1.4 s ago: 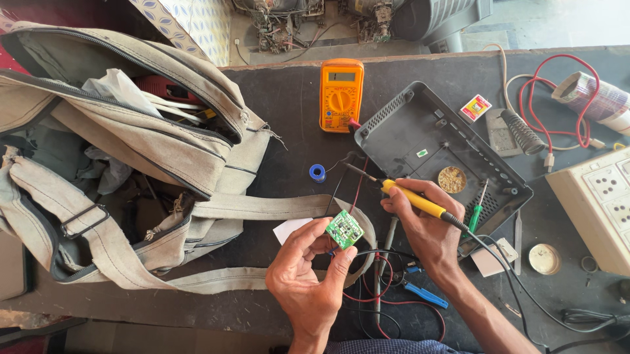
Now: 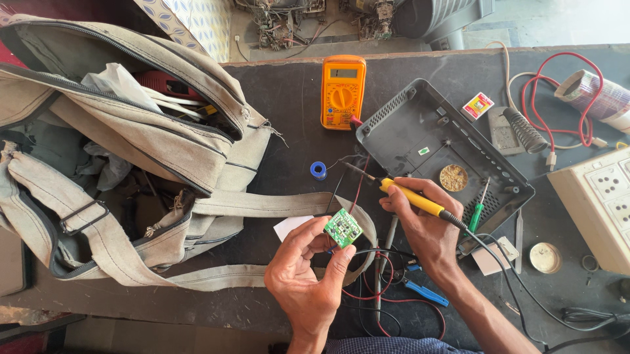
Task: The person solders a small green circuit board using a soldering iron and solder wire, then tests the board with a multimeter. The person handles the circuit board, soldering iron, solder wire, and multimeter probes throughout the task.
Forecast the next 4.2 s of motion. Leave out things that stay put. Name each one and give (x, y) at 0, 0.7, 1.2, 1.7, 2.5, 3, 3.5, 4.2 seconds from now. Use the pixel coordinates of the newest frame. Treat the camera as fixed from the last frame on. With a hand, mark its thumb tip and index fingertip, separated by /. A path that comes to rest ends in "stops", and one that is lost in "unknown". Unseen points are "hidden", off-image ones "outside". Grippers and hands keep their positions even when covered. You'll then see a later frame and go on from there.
small green circuit board: (344, 228) (374, 232) (411, 234) (420, 234) (423, 239) (425, 239) (423, 237) (421, 236)
yellow-handled soldering iron: (395, 187) (534, 270) (531, 290) (537, 289) (531, 288) (531, 290) (531, 297) (537, 306)
left hand: (351, 247)/(326, 220) (380, 253)/(357, 219) (416, 261)/(391, 220) (424, 259)/(402, 219) (424, 265)/(410, 225) (425, 265)/(413, 225) (425, 258)/(416, 225) (422, 257)/(415, 225)
right hand: (393, 189)/(395, 180) (581, 280)/(550, 271) (582, 294)/(545, 286) (589, 291)/(547, 286) (583, 291)/(541, 285) (583, 292)/(543, 288) (583, 304)/(549, 297) (586, 318)/(557, 310)

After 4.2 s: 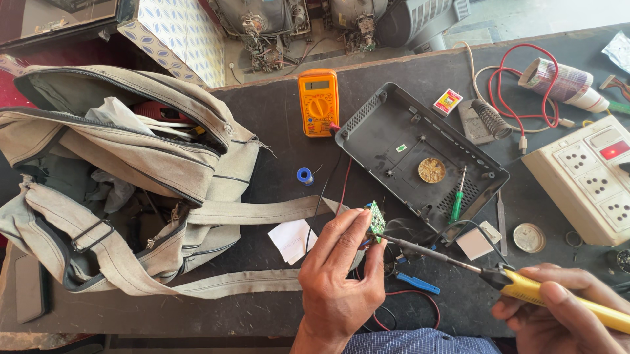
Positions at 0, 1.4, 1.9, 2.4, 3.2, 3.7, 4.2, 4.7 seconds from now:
yellow-handled soldering iron: (509, 283) (504, 280) (490, 267) (493, 268) (486, 266) (483, 267) (539, 283) (529, 301)
right hand: (553, 289)/(528, 285) (553, 284)/(526, 276) (531, 264)/(500, 261) (532, 264)/(502, 260) (519, 257)/(490, 261) (516, 260)/(488, 265) (588, 293)/(552, 286) (585, 312)/(556, 313)

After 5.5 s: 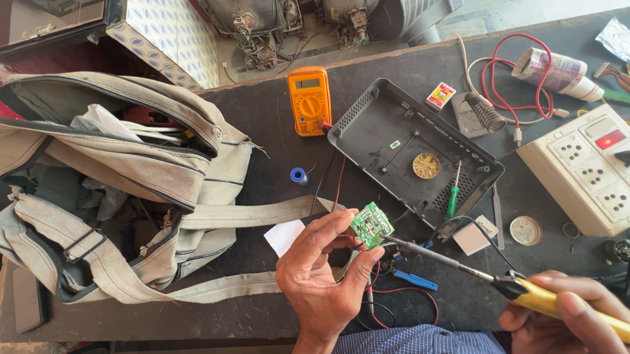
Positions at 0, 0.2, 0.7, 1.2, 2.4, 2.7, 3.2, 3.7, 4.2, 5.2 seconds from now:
yellow-handled soldering iron: (521, 292) (518, 291) (519, 298) (527, 300) (518, 290) (511, 282) (500, 277) (508, 282) (521, 288) (520, 284)
right hand: (576, 298)/(543, 298) (567, 297)/(536, 293) (575, 311)/(549, 292) (584, 310)/(550, 290) (568, 292)/(536, 288) (561, 282)/(525, 280) (541, 272)/(507, 269) (554, 279)/(520, 275) (570, 288)/(537, 289) (572, 289)/(541, 290)

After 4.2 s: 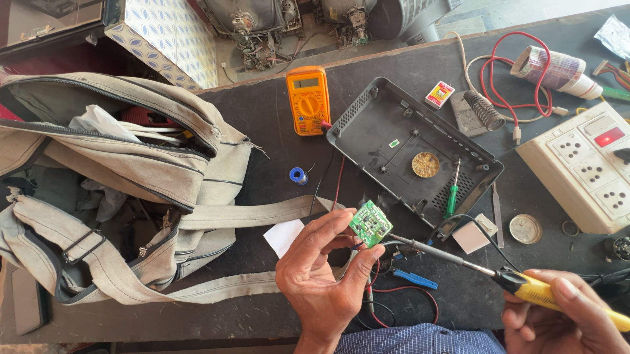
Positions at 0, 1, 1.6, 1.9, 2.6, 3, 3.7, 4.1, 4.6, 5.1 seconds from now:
yellow-handled soldering iron: (521, 286) (520, 283) (519, 283) (515, 281) (516, 280) (516, 280) (512, 277) (517, 278) (516, 277) (526, 283)
right hand: (570, 287)/(537, 287) (572, 287)/(541, 288) (570, 286)/(536, 284) (568, 284)/(533, 279) (567, 281)/(532, 280) (567, 282)/(535, 282) (564, 277)/(527, 275) (570, 280)/(534, 278) (566, 277)/(531, 274) (579, 288)/(545, 289)

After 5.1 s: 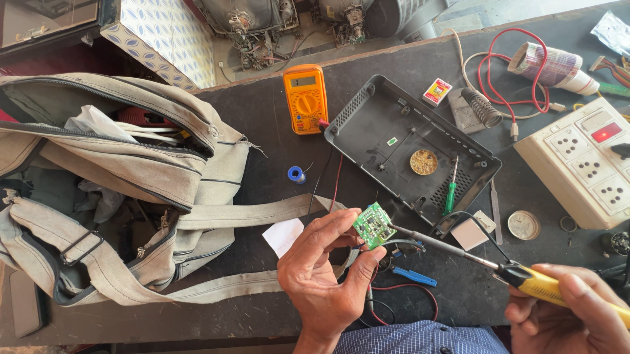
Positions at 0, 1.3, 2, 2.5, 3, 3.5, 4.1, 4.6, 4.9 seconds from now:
right hand: (578, 285)/(544, 287) (572, 282)/(540, 286) (577, 281)/(543, 282) (573, 277)/(539, 277) (570, 271)/(536, 273) (575, 277)/(539, 278) (572, 279)/(539, 279) (568, 291)/(540, 288) (566, 290)/(539, 288)

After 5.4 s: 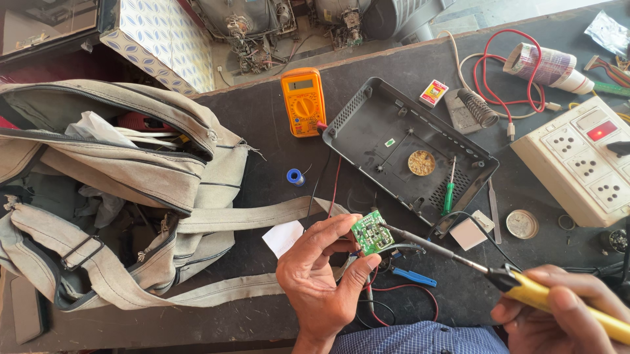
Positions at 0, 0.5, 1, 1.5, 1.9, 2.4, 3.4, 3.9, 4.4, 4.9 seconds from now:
yellow-handled soldering iron: (515, 285) (516, 278) (524, 274) (519, 278) (512, 281) (502, 283) (503, 281) (506, 279) (513, 276) (519, 276)
right hand: (565, 297)/(542, 289) (567, 287)/(541, 285) (574, 286)/(547, 285) (571, 285)/(541, 286) (561, 287)/(531, 281) (548, 290)/(522, 284) (550, 287)/(522, 281) (553, 283)/(526, 279) (563, 280)/(535, 279) (569, 279)/(539, 281)

